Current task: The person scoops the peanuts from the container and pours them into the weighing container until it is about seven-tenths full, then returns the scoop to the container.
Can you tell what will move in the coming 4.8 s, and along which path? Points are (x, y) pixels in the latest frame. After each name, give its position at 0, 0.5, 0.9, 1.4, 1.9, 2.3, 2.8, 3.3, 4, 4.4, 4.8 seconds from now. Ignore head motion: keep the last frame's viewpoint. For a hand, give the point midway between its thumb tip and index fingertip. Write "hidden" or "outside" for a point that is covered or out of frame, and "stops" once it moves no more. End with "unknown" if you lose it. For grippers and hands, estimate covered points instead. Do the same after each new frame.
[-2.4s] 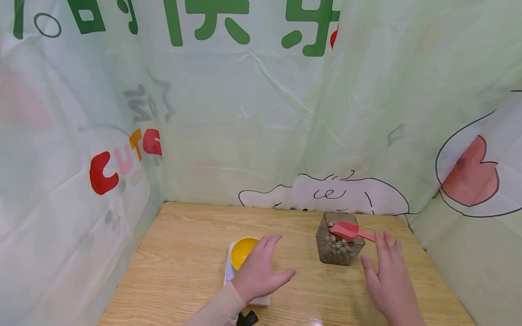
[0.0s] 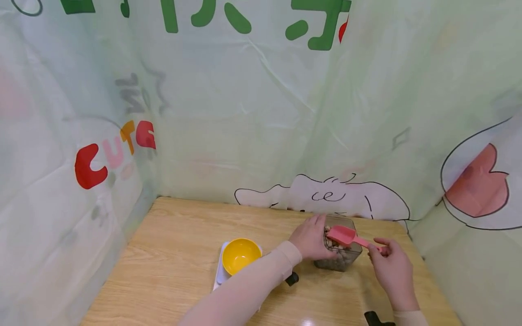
pink plastic scoop: (348, 237) (342, 242) (335, 249) (337, 259) (343, 268) (336, 266) (334, 268) stops
translucent gray peanut container: (338, 244) (335, 253) (330, 261) (327, 272) (326, 278) stops
left hand: (343, 233) (338, 242) (333, 249) (330, 260) (329, 266) stops
right hand: (385, 240) (375, 242) (369, 247) (369, 258) (364, 271) (365, 263) (363, 266) (361, 265) (366, 264) (358, 265) (370, 264)

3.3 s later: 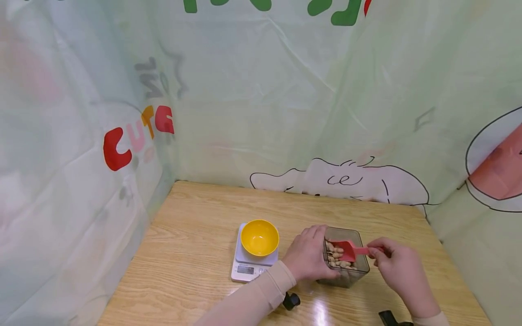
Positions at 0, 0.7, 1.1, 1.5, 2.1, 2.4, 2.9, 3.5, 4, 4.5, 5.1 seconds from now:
right hand: (379, 248) (383, 247) (376, 248) (388, 247) (382, 247) (387, 247) (376, 246) (379, 245) (372, 247) (384, 251) (394, 253)

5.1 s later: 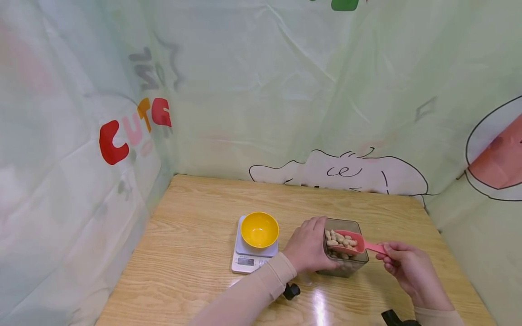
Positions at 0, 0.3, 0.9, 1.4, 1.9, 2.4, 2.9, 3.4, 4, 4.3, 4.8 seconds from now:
pink plastic scoop: (357, 244) (359, 242) (360, 237) (351, 227) (331, 220) (309, 218) (290, 224) (283, 224) (284, 219) (282, 222) (288, 222)
scoopful of peanuts: (341, 239) (343, 238) (345, 232) (334, 223) (316, 217) (296, 219) (277, 225) (270, 228) (258, 234) stops
left hand: (346, 239) (346, 239) (344, 240) (329, 233) (303, 224) (276, 223) (268, 228) (268, 229) (267, 228) (269, 227) (276, 224)
right hand: (393, 245) (396, 244) (395, 238) (384, 227) (364, 217) (341, 216) (321, 218) (313, 217) (310, 215) (311, 216) (324, 217)

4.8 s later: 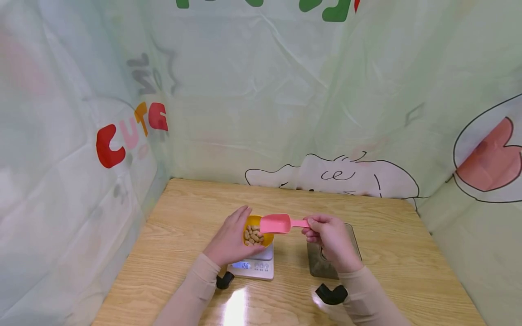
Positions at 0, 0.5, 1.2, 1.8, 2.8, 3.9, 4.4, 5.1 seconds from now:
pink plastic scoop: (283, 224) (323, 222) (359, 239) (354, 241) (345, 239) (343, 242) (339, 242) (338, 243)
left hand: (271, 226) (287, 228) (325, 236) (339, 240) stops
right hand: (318, 219) (359, 221) (395, 240) (381, 242) (376, 234) (374, 237) (363, 237) (366, 236)

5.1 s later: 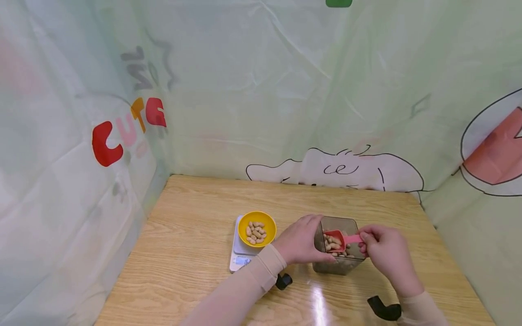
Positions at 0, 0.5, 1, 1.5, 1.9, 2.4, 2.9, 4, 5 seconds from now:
pink plastic scoop: (341, 240) (339, 241) (345, 239) (338, 240) (344, 239) (340, 240) (350, 240) (356, 234) (333, 223)
scoopful of peanuts: (333, 242) (331, 243) (334, 243) (330, 242) (335, 242) (333, 243) (337, 242) (341, 232) (319, 223)
right hand: (369, 233) (365, 234) (378, 233) (363, 234) (377, 232) (370, 233) (379, 236) (389, 234) (367, 220)

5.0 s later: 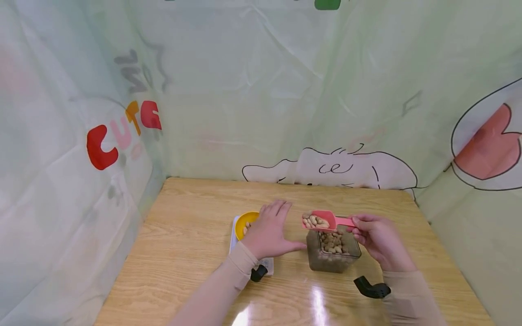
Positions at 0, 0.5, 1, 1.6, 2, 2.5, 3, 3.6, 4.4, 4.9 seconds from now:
pink plastic scoop: (329, 221) (305, 217) (288, 219) (280, 220) (276, 219) (275, 216) (276, 220) (302, 218) (347, 230) (356, 236)
scoopful of peanuts: (315, 221) (292, 219) (277, 221) (269, 223) (265, 223) (253, 230) stops
left hand: (310, 223) (286, 221) (269, 227) (263, 228) (264, 228) (263, 227) (267, 227) (283, 224) (320, 229) (334, 234)
right hand: (362, 217) (335, 212) (319, 213) (309, 212) (305, 211) (303, 212) (310, 215) (337, 214) (385, 231) (392, 237)

